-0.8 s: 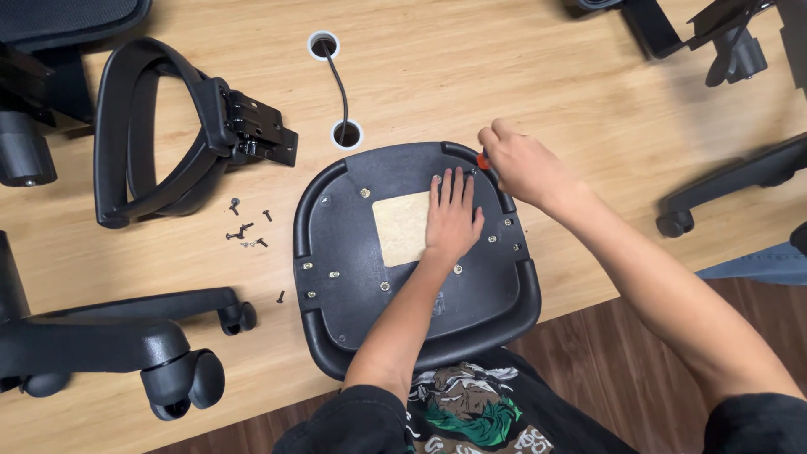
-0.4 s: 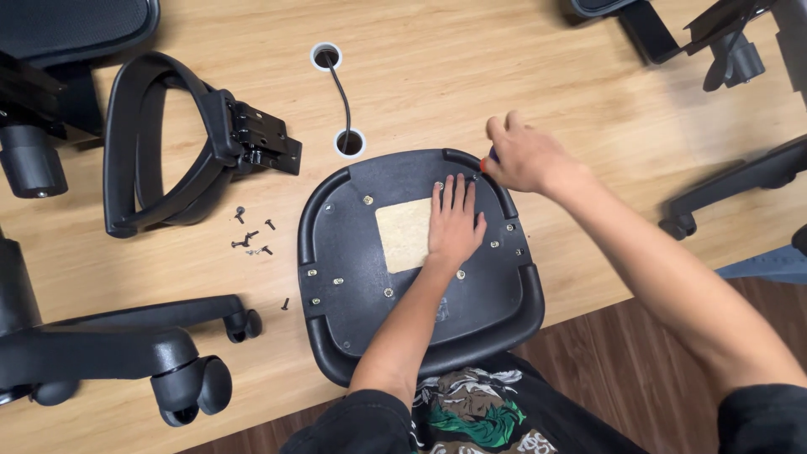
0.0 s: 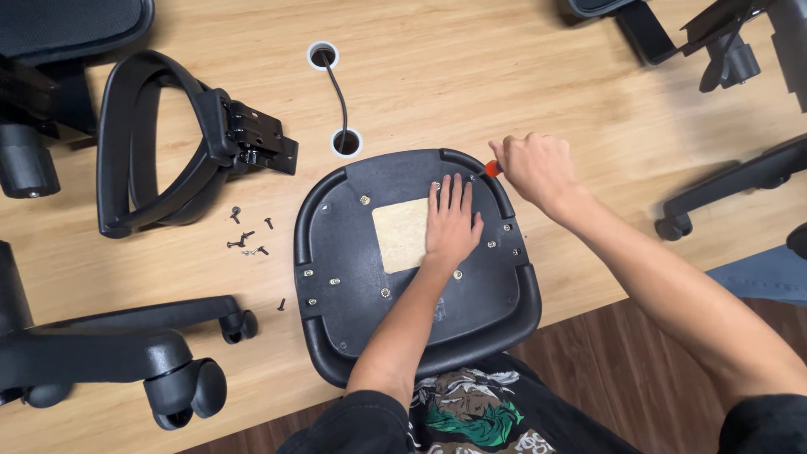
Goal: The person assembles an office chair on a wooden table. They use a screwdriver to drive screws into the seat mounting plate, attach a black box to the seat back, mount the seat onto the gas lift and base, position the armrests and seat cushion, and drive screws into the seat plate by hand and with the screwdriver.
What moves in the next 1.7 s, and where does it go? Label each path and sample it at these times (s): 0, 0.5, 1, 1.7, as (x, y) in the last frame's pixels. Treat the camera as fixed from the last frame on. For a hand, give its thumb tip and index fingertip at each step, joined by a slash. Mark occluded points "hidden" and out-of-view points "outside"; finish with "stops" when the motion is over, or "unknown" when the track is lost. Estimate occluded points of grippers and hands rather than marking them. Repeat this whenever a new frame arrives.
right hand: (492, 146)/(514, 159) (487, 149)/(505, 151) (494, 170)/(498, 147) (487, 164)/(501, 146)

